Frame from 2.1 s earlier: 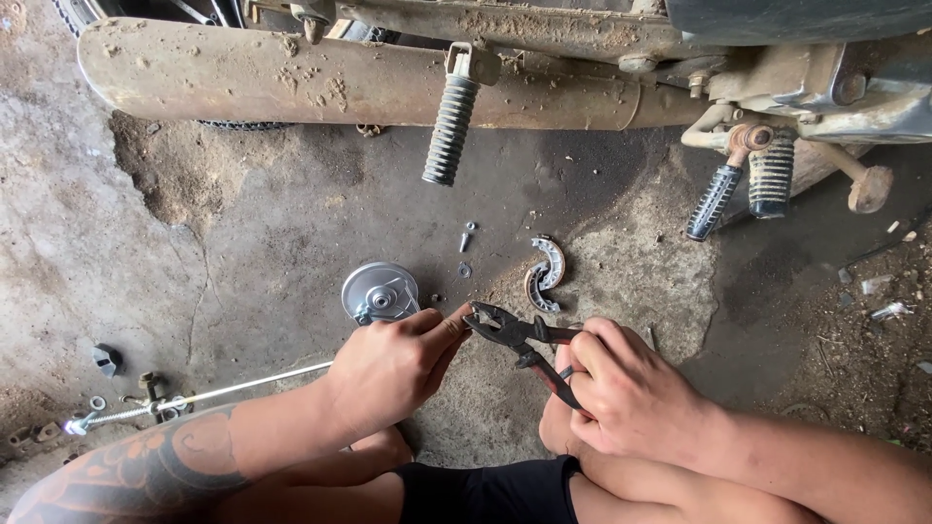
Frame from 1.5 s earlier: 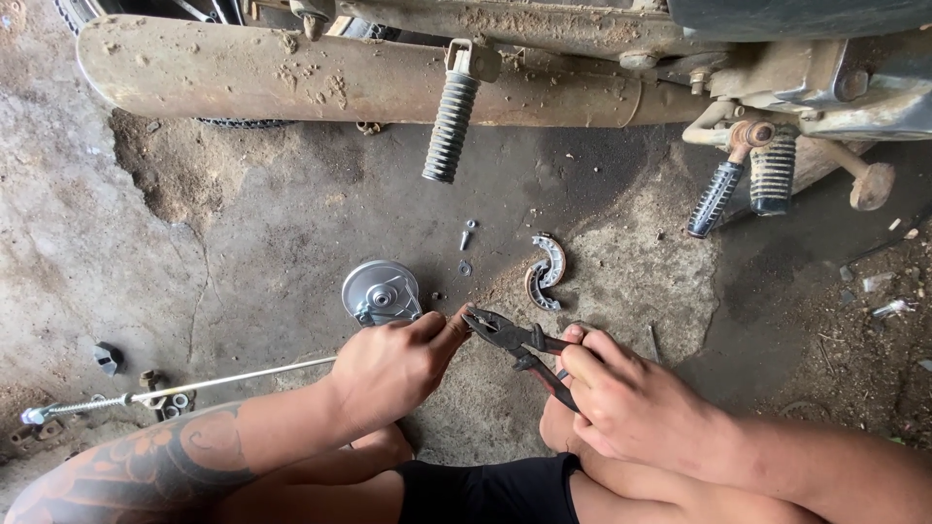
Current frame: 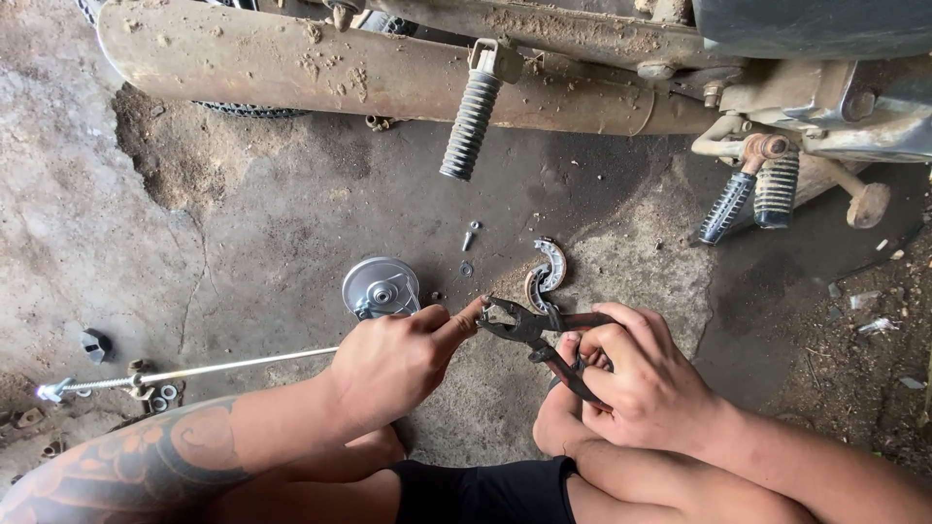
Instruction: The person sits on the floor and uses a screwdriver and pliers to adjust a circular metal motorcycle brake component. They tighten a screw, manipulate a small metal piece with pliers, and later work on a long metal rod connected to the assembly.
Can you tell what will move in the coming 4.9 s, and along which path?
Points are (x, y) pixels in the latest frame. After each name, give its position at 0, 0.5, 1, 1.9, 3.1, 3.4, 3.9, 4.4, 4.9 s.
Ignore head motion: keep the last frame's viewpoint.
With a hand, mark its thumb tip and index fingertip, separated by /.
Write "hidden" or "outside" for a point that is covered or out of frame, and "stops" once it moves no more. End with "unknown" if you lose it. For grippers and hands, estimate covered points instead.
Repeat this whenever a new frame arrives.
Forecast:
pliers with red and black handles: (540, 335) (536, 335) (536, 323) (556, 387) (534, 435) (541, 444) (539, 460) (594, 245) (608, 260)
long metal brake rod: (259, 361) (257, 361) (263, 362) (322, 288) (333, 308) (331, 300) (342, 299) (401, 260) (495, 277)
left hand: (443, 350)/(481, 299) (437, 343)/(477, 293) (438, 334)/(474, 285) (449, 421)/(482, 416) (432, 484)/(479, 489) (433, 489)/(483, 506) (418, 502)/(473, 521) (531, 273)/(554, 257) (586, 314)/(612, 301)
right hand: (588, 379)/(573, 363) (581, 372)/(578, 360) (574, 375)/(575, 362) (604, 403)/(602, 402) (588, 455)/(575, 425) (590, 458)/(602, 446) (584, 477)/(605, 458) (603, 292)/(619, 298) (604, 321)/(604, 289)

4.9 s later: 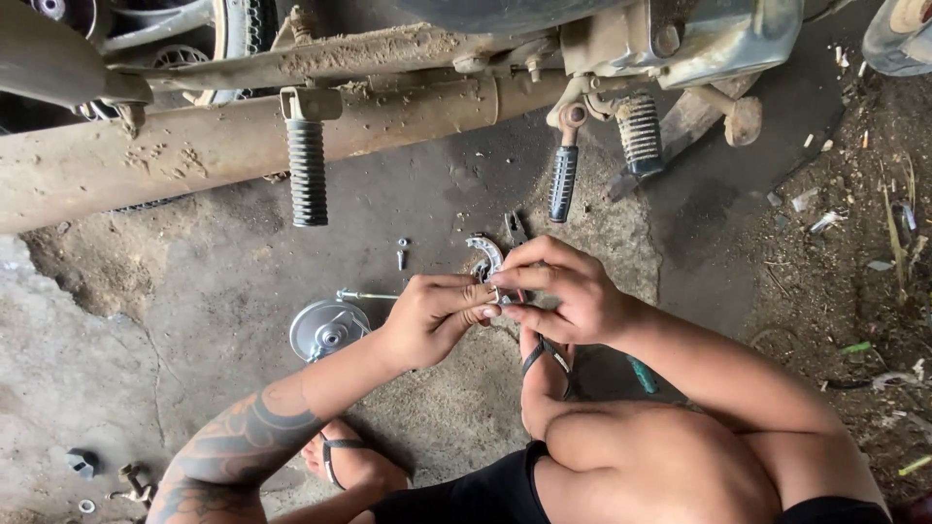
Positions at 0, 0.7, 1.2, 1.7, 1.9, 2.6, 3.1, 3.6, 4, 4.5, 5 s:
long metal brake rod: (390, 297) (472, 294) (454, 346) (437, 356) (435, 353) (358, 293) (479, 292) (453, 270) (442, 273) (491, 300) hidden
left hand: (493, 304)/(513, 286) (481, 326)/(483, 279) (451, 340)/(437, 354) (432, 357)/(405, 384) (434, 351)/(407, 383) (460, 306)/(467, 301) (478, 298)/(489, 296) (401, 240)/(410, 215) (367, 202)/(385, 190) (470, 250)/(492, 242) (423, 259)/(449, 234)
right hand: (506, 308)/(497, 278) (496, 305)/(491, 293) (463, 336)/(469, 332) (442, 375)/(450, 352) (435, 367)/(447, 348) (489, 301)/(492, 299) (474, 287)/(480, 287) (468, 315)/(478, 266) (466, 328)/(459, 348) (449, 332)/(434, 343) (792, 109)/(807, 100)

